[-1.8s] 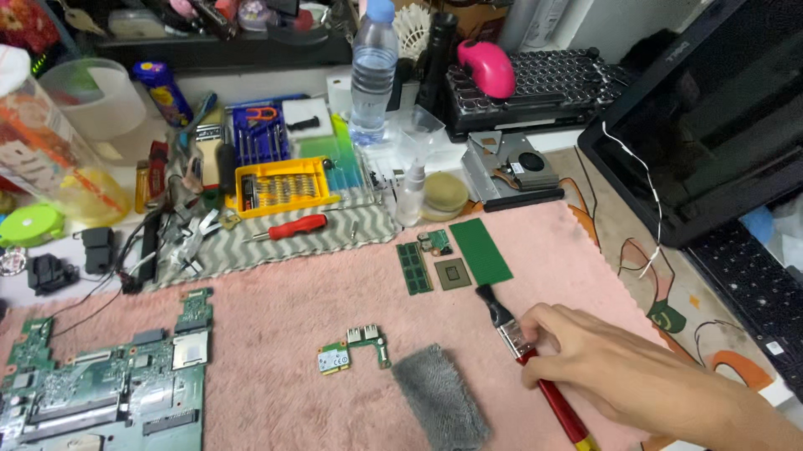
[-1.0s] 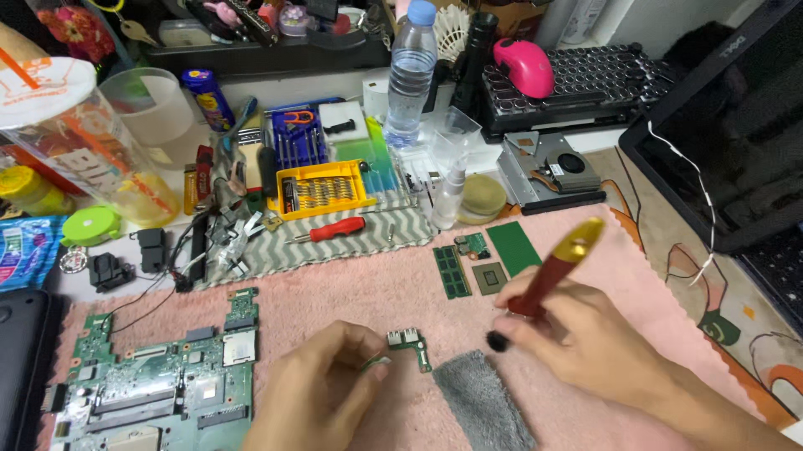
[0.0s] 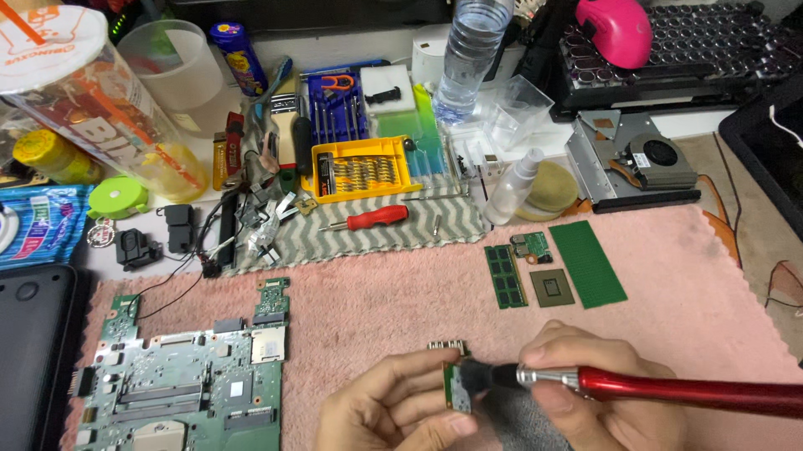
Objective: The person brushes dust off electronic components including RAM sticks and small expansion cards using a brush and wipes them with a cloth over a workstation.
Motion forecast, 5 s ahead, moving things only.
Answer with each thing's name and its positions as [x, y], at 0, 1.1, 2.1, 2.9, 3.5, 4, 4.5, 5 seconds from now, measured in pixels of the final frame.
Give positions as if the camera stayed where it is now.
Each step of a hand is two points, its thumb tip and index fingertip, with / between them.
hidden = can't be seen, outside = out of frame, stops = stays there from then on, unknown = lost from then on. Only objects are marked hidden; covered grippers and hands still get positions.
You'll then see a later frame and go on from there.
red-handled brush with black bristles: [627, 386] [682, 420] outside [646, 407] [640, 400] [627, 375] [630, 352] [651, 383]
small Wi-Fi card with white label: [457, 387] [457, 386] [461, 382] [466, 389] [459, 377] [452, 384] [445, 376] [439, 363]
left hand: [473, 428]/[453, 352] [467, 440]/[458, 368] [468, 439]/[461, 361] [475, 438]/[463, 368] [468, 427]/[460, 353] [465, 424]/[460, 357] [461, 414]/[451, 357] [444, 387]/[425, 384]
right hand: [544, 392]/[535, 359] [573, 424]/[552, 390] outside/[548, 439] [552, 406]/[531, 380] [552, 400]/[525, 375] [530, 386]/[501, 370] [518, 374]/[490, 359] [561, 377]/[534, 360]

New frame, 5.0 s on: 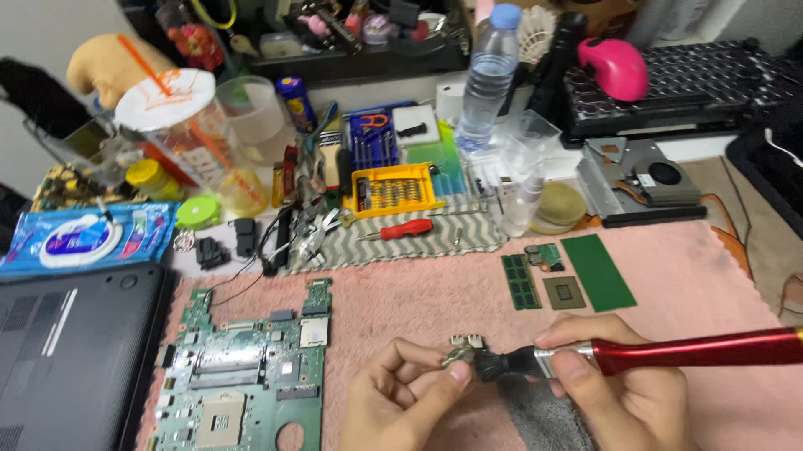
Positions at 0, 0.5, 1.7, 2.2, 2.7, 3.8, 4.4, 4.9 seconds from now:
red-handled brush with black bristles: [640, 356] [633, 340] [637, 357] [628, 369] [631, 363] [636, 374] [652, 372] [644, 368]
small Wi-Fi card with white label: [459, 357] [472, 354] [474, 365] [460, 353] [468, 358] [460, 351] [449, 337] [454, 342]
left hand: [463, 371]/[446, 369] [470, 380]/[462, 353] [477, 386]/[472, 361] [464, 375]/[462, 359] [468, 382]/[464, 368] [459, 375]/[438, 322] [442, 363]/[443, 312] [431, 350]/[451, 314]
right hand: [561, 352]/[540, 342] [559, 338]/[541, 336] [551, 355]/[531, 340] [536, 361]/[517, 341] [535, 356]/[516, 339] [538, 368]/[518, 348] [566, 351]/[553, 330] [568, 346]/[564, 327]

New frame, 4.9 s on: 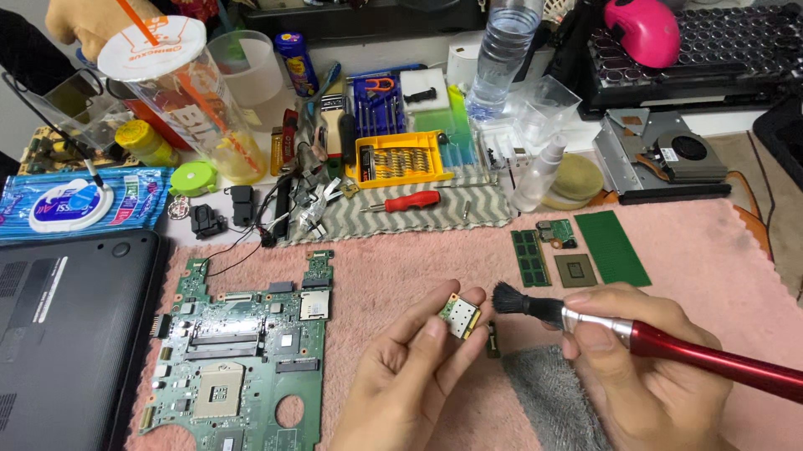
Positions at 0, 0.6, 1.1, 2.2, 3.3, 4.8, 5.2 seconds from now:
red-handled brush with black bristles: [665, 348] [688, 336] [688, 330] [674, 354] stops
small Wi-Fi card with white label: [459, 316] [478, 348] [488, 349] [484, 345] [487, 337] [466, 331] [468, 338]
grey cleaning cloth: [553, 398] [553, 398] [553, 398] [553, 398] [519, 369] [543, 348] [509, 350]
left hand: [436, 324]/[456, 288] [481, 372]/[469, 317] [487, 381]/[471, 305] [464, 357]/[469, 308] [473, 370]/[472, 302] [467, 350]/[455, 315] [480, 366]/[460, 317]
right hand: [582, 324]/[579, 303] [610, 312]/[611, 295] [614, 306]/[613, 287] [595, 367]/[593, 347] [513, 360]/[511, 334] [515, 322]/[534, 308] [522, 339]/[487, 327]

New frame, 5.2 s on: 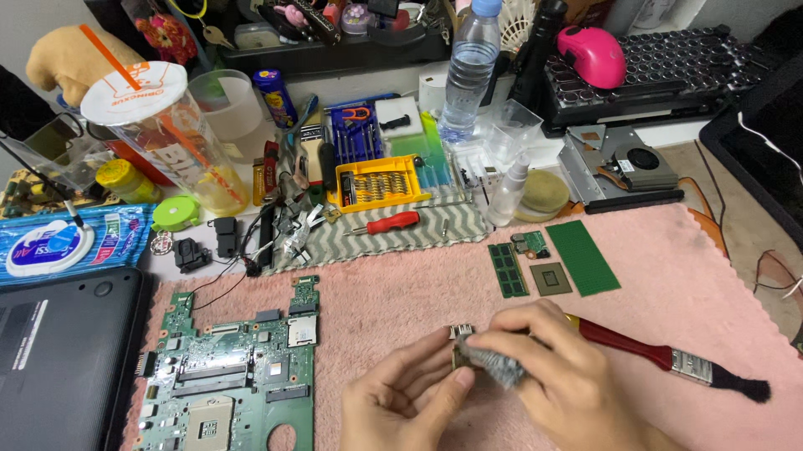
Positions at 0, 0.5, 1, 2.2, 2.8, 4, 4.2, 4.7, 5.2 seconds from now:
red-handled brush with black bristles: [652, 355] [652, 355] [652, 355] [652, 355] [652, 355] [605, 270] [627, 284] [629, 335] [629, 330]
small Wi-Fi card with white label: [458, 353] [449, 344] [444, 336] [470, 259] stops
L-shaped green board with two USB ports: [462, 331] [462, 331] [462, 331] [462, 331] [464, 340] [454, 343] [463, 353] [470, 366] [476, 381]
grey cleaning cloth: [496, 361] [486, 356] [513, 357] [521, 382] [573, 411] [558, 412] stops
left hand: [471, 380]/[449, 333] [451, 362]/[440, 327] [442, 352]/[430, 324] [476, 273]/[460, 250] [462, 352]/[464, 326] [472, 381]/[451, 316] [484, 395]/[460, 327] [491, 405]/[469, 341] [501, 413]/[466, 369]
right hand: [509, 350]/[475, 341] [504, 351]/[471, 339] [488, 362]/[480, 337] [518, 390]/[492, 373] [532, 407]/[510, 374] [615, 262]/[608, 254] [579, 314]/[589, 280] [522, 337]/[531, 320] [529, 350]/[528, 338]

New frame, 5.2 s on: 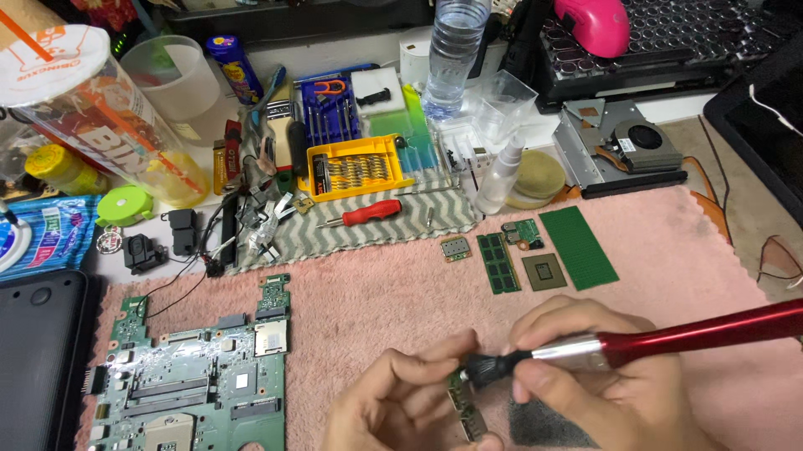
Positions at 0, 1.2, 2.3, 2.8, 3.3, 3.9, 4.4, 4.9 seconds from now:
red-handled brush with black bristles: [640, 345] [659, 374] [666, 424] [661, 445] outside [632, 448] [637, 374] [650, 428]
L-shaped green board with two USB ports: [464, 401] [466, 387] [481, 419] [480, 415] [482, 411] [472, 400] [477, 404] [468, 398]
left hand: [492, 441]/[453, 384] [479, 422]/[476, 361] [492, 439]/[505, 386] outside/[489, 383] outside/[500, 386] [502, 442]/[480, 373] [505, 439]/[485, 373] [500, 431]/[472, 369]
right hand: [524, 366]/[523, 351] [520, 381]/[523, 366] [562, 411]/[551, 391] [546, 418]/[548, 402] [550, 448]/[540, 417] [534, 422]/[527, 394] [550, 382]/[540, 371] [544, 409]/[539, 394]

